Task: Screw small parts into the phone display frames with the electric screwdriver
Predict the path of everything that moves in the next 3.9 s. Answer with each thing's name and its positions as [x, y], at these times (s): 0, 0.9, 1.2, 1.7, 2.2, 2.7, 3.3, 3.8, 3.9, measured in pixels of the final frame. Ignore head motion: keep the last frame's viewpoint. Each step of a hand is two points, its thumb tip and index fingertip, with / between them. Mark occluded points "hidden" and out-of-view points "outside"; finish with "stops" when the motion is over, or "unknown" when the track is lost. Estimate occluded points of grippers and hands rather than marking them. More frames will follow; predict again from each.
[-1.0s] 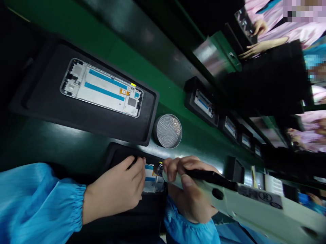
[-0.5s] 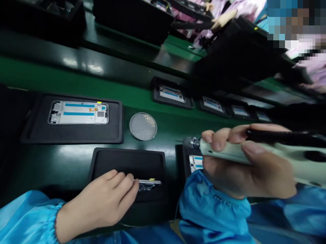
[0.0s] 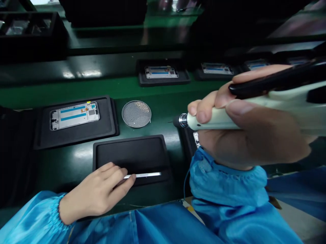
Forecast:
white electric screwdriver: [265, 108] [288, 105] [295, 104] hidden hidden [315, 92] hidden hidden hidden
phone display frame: [131, 176] [133, 182] [134, 182] [133, 168] [113, 176] [68, 169] [74, 22] [67, 21] [67, 21]
black foam tray: [131, 161] [131, 161] [131, 161] [131, 161] [124, 174] [93, 154] [76, 46] [60, 23] [60, 23]
phone display frame: [161, 72] [161, 72] [161, 72] [161, 72] [161, 72] [161, 72] [161, 72] [138, 66] [135, 63]
black foam tray: [163, 72] [163, 72] [163, 72] [163, 72] [163, 72] [163, 72] [163, 72] [140, 69] [138, 66]
left hand: [123, 183]/[134, 176] [126, 189]/[142, 182] [130, 188]/[148, 181] [126, 165]/[141, 157] [111, 152]/[119, 146] [80, 128]/[85, 125] [85, 67]/[79, 61] [127, 85]/[125, 79] [123, 85]/[121, 78]
right hand: [227, 101]/[245, 83] [232, 101]/[250, 85] [233, 99]/[248, 80] [229, 103]/[249, 78] [258, 84]/[290, 65] [253, 78]/[275, 68] [291, 56]/[320, 40] [267, 68]/[286, 52] [270, 67]/[293, 52]

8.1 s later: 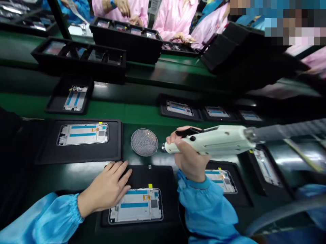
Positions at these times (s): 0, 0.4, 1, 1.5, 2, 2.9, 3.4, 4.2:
white electric screwdriver: [211, 141] [173, 139] [170, 140] [184, 173] [162, 186] [156, 186] [216, 174] [280, 185]
phone display frame: [135, 205] [134, 203] [133, 188] [134, 193] [134, 195] [132, 197] [136, 200] [150, 222]
left hand: [129, 187]/[133, 172] [141, 212]/[144, 195] [140, 207]/[144, 186] [140, 212]/[142, 188] [140, 209]/[139, 188] [142, 208]/[140, 191] [135, 212]/[142, 199] [133, 228]/[146, 222]
right hand: [176, 138]/[181, 131] [152, 138]/[154, 134] [150, 139]/[153, 136] [164, 170]/[163, 158] [143, 181]/[142, 170] [137, 182]/[137, 177] [189, 165]/[192, 153] [218, 166]/[228, 157]

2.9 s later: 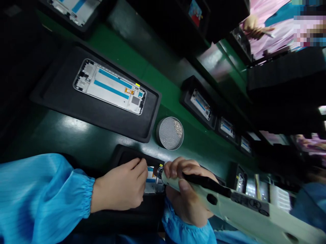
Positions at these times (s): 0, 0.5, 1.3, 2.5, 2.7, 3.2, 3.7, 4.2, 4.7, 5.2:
white electric screwdriver: [239, 209] outside hidden hidden hidden hidden outside outside outside outside
phone display frame: [143, 180] [162, 193] [180, 226] [178, 229] [185, 212] [168, 194] [158, 137] [147, 78] [137, 16] [137, 16]
black foam tray: [138, 180] [138, 180] [138, 180] [138, 180] [138, 180] [141, 183] [141, 143] [139, 88] [138, 5] [138, 5]
phone display frame: [201, 104] [201, 104] [201, 104] [201, 104] [201, 104] [201, 104] [201, 104] [201, 104] [172, 77] [177, 67]
black foam tray: [199, 103] [199, 103] [199, 103] [199, 103] [199, 103] [199, 103] [199, 103] [199, 103] [176, 79] [186, 73]
left hand: [147, 192]/[146, 175] [145, 198]/[157, 187] [145, 216]/[159, 213] [146, 216]/[166, 214] [147, 192]/[163, 187] [139, 156]/[147, 154] unknown
right hand: [178, 178]/[185, 174] [299, 200]/outside outside outside outside outside outside outside outside outside

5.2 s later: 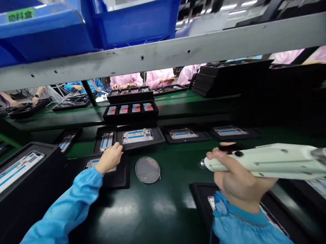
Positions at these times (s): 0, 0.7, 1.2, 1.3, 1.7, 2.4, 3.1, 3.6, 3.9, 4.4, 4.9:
white electric screwdriver: [265, 161] [240, 165] [165, 162] [161, 159] [155, 158] [153, 158] [161, 200] [158, 208] [159, 210] [159, 212] [179, 184]
phone display frame: [138, 136] [141, 231] [145, 234] [147, 235] [149, 237] [149, 235] outside outside outside outside outside
black foam tray: [140, 137] [143, 226] [145, 229] stops
left hand: [123, 154]/[122, 149] outside/[126, 243] [145, 234]/[143, 212] [146, 232]/[144, 213] [146, 231]/[145, 212] [144, 229]/[145, 213] outside/[148, 230] outside/[147, 232] outside/[148, 234] outside/[148, 233] outside
right hand: [215, 150]/[239, 151] [198, 159]/[207, 155] [150, 165]/[153, 159] [145, 162]/[148, 157] [141, 161]/[145, 157] [140, 160]/[144, 154] [151, 204]/[149, 191] [148, 210]/[144, 197] [148, 212]/[144, 200] [147, 212]/[144, 205] [171, 176]/[172, 167]

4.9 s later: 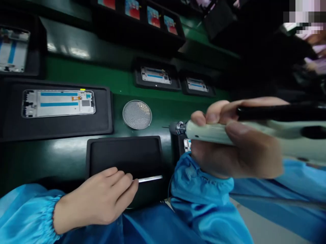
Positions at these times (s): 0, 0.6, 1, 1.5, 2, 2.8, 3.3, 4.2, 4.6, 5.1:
white electric screwdriver: [265, 136] [303, 132] [312, 133] [320, 132] outside outside outside outside outside [235, 101]
phone display frame: [135, 180] [133, 187] [132, 191] [131, 193] [130, 188] [118, 129] [79, 52] [68, 50] stops
black foam tray: [125, 166] [125, 166] [125, 166] [125, 166] [125, 166] [116, 126] [74, 54] [58, 50] stops
phone display frame: [155, 75] [155, 75] [155, 75] [155, 75] [155, 75] [155, 75] [155, 75] [130, 118] [126, 176] [126, 172]
black foam tray: [156, 75] [156, 75] [156, 75] [156, 75] [156, 75] [156, 75] [156, 75] [131, 116] [128, 172] [130, 177]
left hand: [125, 189]/[137, 182] [127, 195]/[139, 189] [129, 195]/[145, 191] [129, 198]/[147, 191] [129, 194]/[149, 186] [96, 98]/[98, 90] [79, 45]/[72, 35] [97, 148]/[97, 145] [104, 203]/[102, 203] [125, 190]/[124, 164]
right hand: [223, 121]/[253, 104] [235, 119]/[259, 107] [234, 118]/[257, 105] [242, 118]/[258, 108] [242, 117]/[256, 106] outside outside outside outside [183, 99]/[190, 88]

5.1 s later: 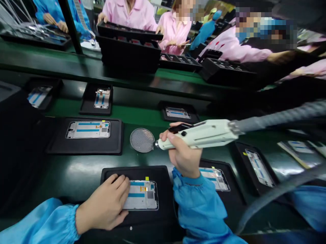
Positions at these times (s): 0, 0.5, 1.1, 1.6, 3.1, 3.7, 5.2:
white electric screwdriver: [199, 135] [162, 133] [161, 133] [168, 162] [175, 169] [179, 163] [195, 153]
phone display frame: [132, 195] [139, 188] [138, 189] [139, 189] [144, 191] [138, 191] [139, 189]
left hand: [130, 211]/[131, 185] [138, 202]/[138, 182] [138, 201]/[138, 183] [138, 201]/[138, 182] [139, 204]/[136, 188] [141, 171]/[143, 174] [138, 202]/[138, 184]
right hand: [168, 133]/[172, 126] [144, 134]/[147, 130] [143, 135]/[146, 132] [152, 163]/[151, 153] [174, 167]/[176, 158] [168, 159]/[167, 148] [183, 149]/[187, 138]

